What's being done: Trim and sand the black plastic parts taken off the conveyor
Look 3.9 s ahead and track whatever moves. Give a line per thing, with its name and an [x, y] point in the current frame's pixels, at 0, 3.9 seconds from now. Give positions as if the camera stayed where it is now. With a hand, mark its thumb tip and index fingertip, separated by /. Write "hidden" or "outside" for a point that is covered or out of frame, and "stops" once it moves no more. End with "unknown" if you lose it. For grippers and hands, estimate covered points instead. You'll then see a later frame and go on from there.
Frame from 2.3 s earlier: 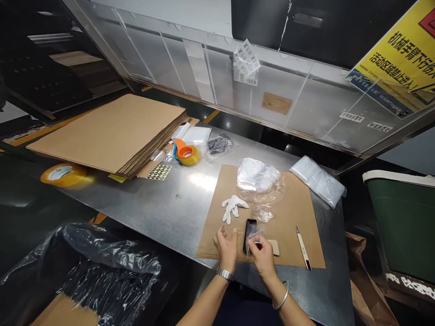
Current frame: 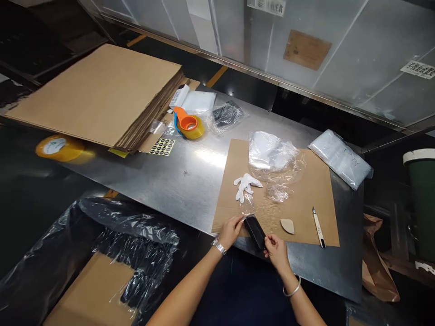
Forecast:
right hand: [265, 237]/[262, 243] outside

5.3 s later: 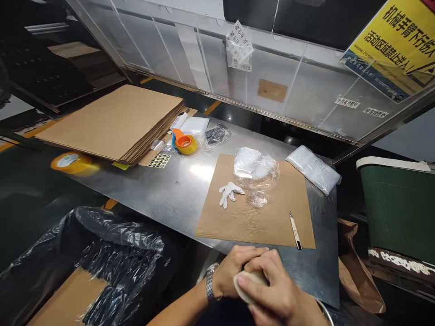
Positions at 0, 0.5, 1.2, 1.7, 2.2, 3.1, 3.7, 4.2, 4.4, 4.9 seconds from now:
black plastic shell: hidden [238, 257] [243, 263] [244, 261] [238, 249] [238, 249] [238, 247] [244, 264] [242, 262] [234, 242]
beige sanding pad: [247, 285] [251, 263] [247, 248] [244, 256] [241, 285] [249, 279] [267, 227] stops
left hand: [261, 278]/[271, 269] [232, 225]/[254, 226] [239, 232]/[255, 231] [245, 229]/[255, 227] [236, 222]/[240, 223] [233, 219]/[241, 226] [248, 256]/[235, 220] [245, 243]/[258, 246] [239, 235]/[259, 260] [227, 224]/[243, 238]
right hand: [263, 289]/[246, 265] [254, 282]/[252, 253] [255, 261]/[245, 240] [252, 267]/[240, 246] [251, 294]/[237, 270] [256, 287]/[244, 279] [263, 229]/[262, 219] [257, 241]/[250, 235] [267, 230]/[260, 225] [288, 226]/[287, 229]

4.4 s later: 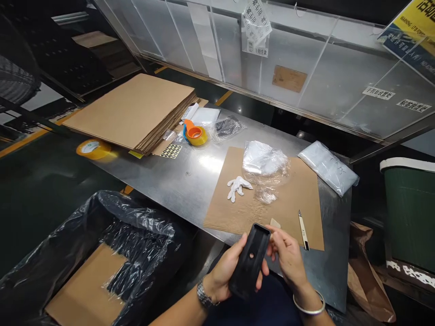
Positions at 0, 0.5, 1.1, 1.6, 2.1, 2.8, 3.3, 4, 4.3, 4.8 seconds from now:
black plastic shell: [249, 261] [242, 240] [233, 232] [231, 234] [231, 236] [231, 239] [231, 242] [236, 244] stops
white utility knife: [303, 230] [299, 235] [266, 273] [263, 275] [262, 277] [262, 280] stops
left hand: [248, 233]/[268, 262] [235, 220]/[251, 237] [223, 218]/[241, 224] [220, 219]/[240, 225] [219, 222]/[240, 228] [218, 225]/[241, 229] [219, 227]/[240, 232] [229, 223]/[245, 239] [230, 224]/[244, 240] [229, 225]/[241, 240]
right hand: [276, 230]/[269, 224] [296, 226]/[295, 228] [264, 278]/[260, 259] [260, 280]/[259, 262] [261, 280]/[259, 264] [260, 283]/[258, 268] [261, 287]/[259, 272] [264, 276]/[269, 291] [260, 276]/[268, 290] [260, 277]/[266, 291]

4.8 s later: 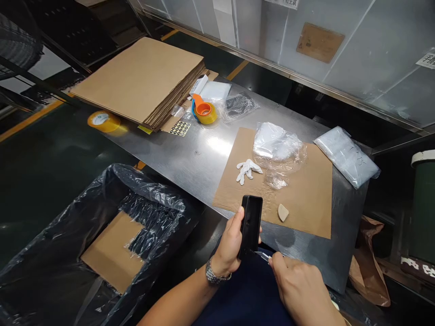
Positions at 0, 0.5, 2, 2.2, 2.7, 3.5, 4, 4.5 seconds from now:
black plastic shell: [250, 226] [246, 222] [240, 222] [239, 222] [233, 220] [247, 222] [257, 229] [261, 233]
white utility knife: [277, 264] [274, 269] [261, 277] [262, 276] [262, 283] [265, 251] [267, 254] [265, 262]
left hand: [243, 207]/[255, 223] [237, 206]/[255, 216] [226, 209]/[249, 214] [224, 210]/[248, 213] [215, 213]/[242, 212] [235, 208]/[257, 219] [250, 210]/[266, 228] [259, 217]/[263, 233]
right hand: [274, 261]/[278, 274] [271, 252]/[270, 272] [255, 268]/[258, 291] [255, 266]/[257, 289] [254, 262]/[250, 283] [251, 251]/[250, 264] [257, 255]/[254, 260] [256, 256]/[257, 262]

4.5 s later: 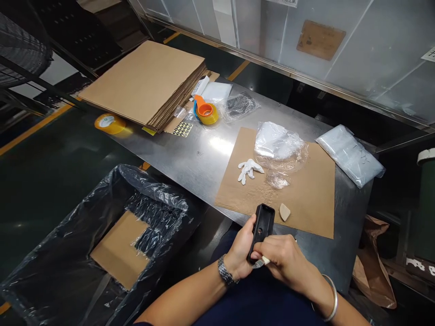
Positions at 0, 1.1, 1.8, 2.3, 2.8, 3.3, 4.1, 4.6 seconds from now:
black plastic shell: [261, 233] [258, 234] [260, 235] [257, 234] [263, 253] [266, 253] [263, 247] [260, 245]
white utility knife: [264, 261] [289, 237] [280, 239] [306, 223] stops
left hand: [260, 217]/[264, 232] [252, 216]/[267, 231] [255, 215]/[266, 231] [255, 214]/[271, 230] [263, 223]/[276, 244] [263, 225]/[278, 249] [260, 221]/[275, 241] [256, 221]/[272, 241]
right hand: [256, 255]/[257, 261] [278, 237]/[276, 243] [272, 234]/[278, 248] [301, 215]/[302, 210] [263, 235]/[260, 226] [274, 229]/[268, 214] [279, 220]/[269, 219] [272, 227]/[269, 210]

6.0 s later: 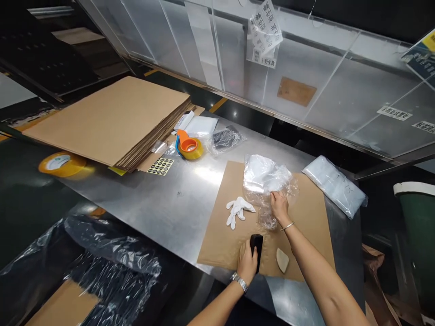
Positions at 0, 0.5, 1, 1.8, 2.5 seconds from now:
small clear plastic bag: [273, 186] [273, 181] [257, 218] [250, 239] [237, 232]
left hand: [256, 247]/[255, 240] [247, 233]/[242, 223] [251, 216]/[254, 211] [247, 241]/[247, 248] [232, 240]/[238, 234]
right hand: [270, 195]/[271, 195] [271, 187]/[270, 187] [258, 231]/[256, 223] [250, 250]/[255, 255] [257, 255]/[258, 257]

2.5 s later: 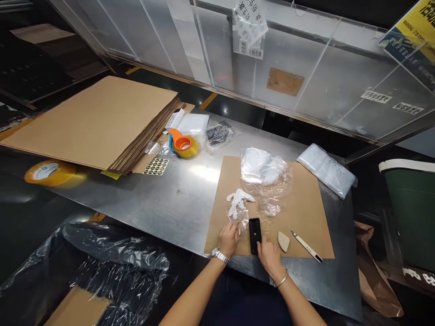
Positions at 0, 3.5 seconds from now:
right hand: [260, 239]/[261, 240] outside

